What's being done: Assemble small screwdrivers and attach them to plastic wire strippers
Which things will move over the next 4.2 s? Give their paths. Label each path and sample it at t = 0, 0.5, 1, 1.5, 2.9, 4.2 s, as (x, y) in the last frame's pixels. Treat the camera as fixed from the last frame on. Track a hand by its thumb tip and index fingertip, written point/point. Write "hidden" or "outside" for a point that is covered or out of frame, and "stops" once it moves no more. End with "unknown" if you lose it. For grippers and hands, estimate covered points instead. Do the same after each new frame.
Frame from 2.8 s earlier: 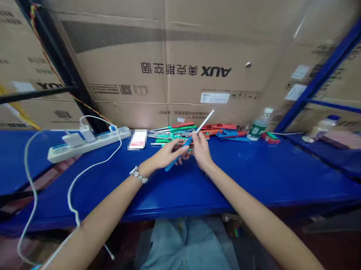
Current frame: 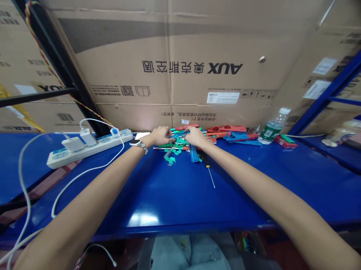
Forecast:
blue plastic handle shell: hidden (178, 125) (178, 124) (179, 123) (232, 123) hidden
blue plastic handle shell: (194, 154) (194, 154) (194, 154) (192, 152) (248, 134) hidden
left hand: (175, 139)/(171, 137) (173, 129)/(173, 129) (176, 129)/(176, 124) (174, 128)/(176, 124) (225, 124)/(228, 119) (182, 149)/(182, 151)
right hand: (188, 138)/(184, 132) (189, 135)/(182, 128) (185, 137)/(176, 128) (189, 136)/(183, 132) (231, 134)/(230, 132) (210, 153)/(206, 148)

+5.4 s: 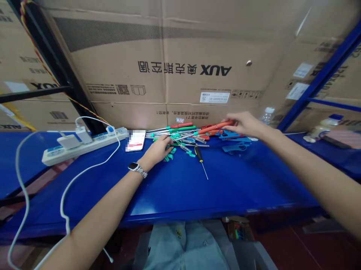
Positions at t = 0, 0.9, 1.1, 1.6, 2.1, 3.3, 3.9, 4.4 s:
orange-red long-nozzle lighter: hidden (171, 162) (171, 166) (178, 165) (174, 168) (171, 168) (162, 176) (162, 176)
black and yellow screwdriver: (200, 158) hidden hidden (200, 157) (189, 138) (184, 143) (186, 142) (187, 139)
left hand: (172, 147)/(172, 146) (184, 165)/(181, 159) (180, 168)/(178, 166) (191, 168)/(187, 161) (187, 171)/(181, 167) (184, 171)/(176, 167) (188, 135)/(191, 132) (195, 135)/(190, 134)
right hand: (224, 128)/(224, 126) (188, 164)/(191, 164) (185, 168)/(186, 164) (197, 155)/(201, 153) (183, 135)/(191, 134) (178, 150)/(186, 149) (180, 150)/(182, 149) (177, 148)/(191, 150)

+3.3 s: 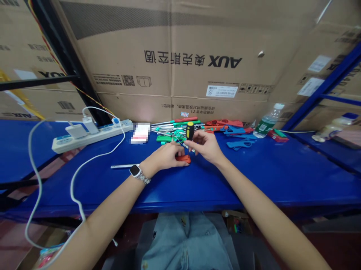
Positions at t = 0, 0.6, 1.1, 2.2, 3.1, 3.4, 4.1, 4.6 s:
orange-red long-nozzle lighter: (175, 160) (166, 167) stops
left hand: (187, 164)/(180, 160) (194, 127)/(197, 125) (201, 128)/(195, 127) (199, 126)/(194, 125) (198, 125)/(196, 126) (194, 121)/(198, 124) (199, 125)/(192, 125) (199, 126)/(195, 124)

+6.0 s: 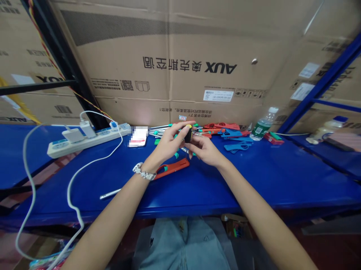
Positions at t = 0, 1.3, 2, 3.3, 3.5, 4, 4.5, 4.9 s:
black and yellow screwdriver: (188, 137) (187, 134) (189, 135) (207, 150) (204, 155) (202, 152) stops
left hand: (192, 127)/(195, 126) (195, 130)/(191, 126) (195, 130)/(190, 129) (189, 159)/(185, 158) (188, 158)/(185, 160) (188, 159)/(188, 162) (186, 156)/(186, 161) (185, 157)/(186, 160)
right hand: (182, 146)/(186, 148) (181, 144)/(190, 146) (179, 145)/(186, 144) (203, 151)/(210, 156) (201, 155)/(207, 159) (201, 154)/(205, 156) (200, 152)/(203, 154) (199, 153)/(203, 152)

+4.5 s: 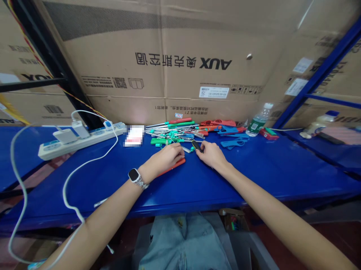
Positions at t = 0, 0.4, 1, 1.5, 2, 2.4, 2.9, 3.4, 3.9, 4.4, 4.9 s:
orange-red long-nozzle lighter: (162, 172) (162, 172) (160, 173) (171, 166) (164, 174) (169, 176) (173, 155) (177, 146) (189, 148) (189, 150) (186, 150)
left hand: (183, 154)/(183, 160) (182, 155)/(183, 159) (181, 155)/(182, 158) (186, 169)/(181, 164) (178, 138)/(179, 138) (190, 173)/(188, 152) (183, 155)/(175, 156) (172, 121)/(178, 133) (167, 131)/(166, 131) stops
right hand: (198, 150)/(200, 151) (196, 150)/(201, 150) (195, 152)/(194, 147) (184, 168)/(185, 159) (171, 147)/(168, 147) (180, 150)/(179, 150) (187, 137)/(185, 141) (170, 143)/(172, 139) (177, 147)/(172, 149) (176, 148)/(171, 150) (172, 149)/(172, 152)

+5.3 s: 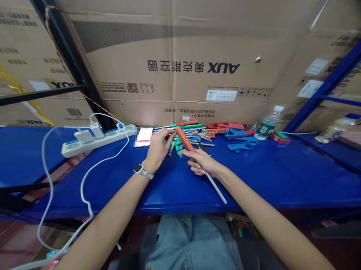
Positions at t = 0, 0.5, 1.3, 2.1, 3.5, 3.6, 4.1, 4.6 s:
orange-red long-nozzle lighter: (193, 152) (194, 156) (189, 158) (188, 156) (182, 139) (183, 149) (190, 162) (195, 163)
left hand: (175, 134)/(178, 133) (178, 135)/(178, 136) (176, 136)/(175, 138) (175, 131)/(174, 138) (173, 124)/(171, 135) (183, 131)/(176, 140) (182, 131)/(183, 137) (188, 133)/(188, 141)
right hand: (180, 151)/(179, 154) (181, 158)/(180, 159) (177, 150)/(177, 150) (178, 147)/(175, 150) (204, 129)/(197, 141) (189, 139)/(186, 149) (181, 144)/(180, 153) (183, 140)/(184, 151)

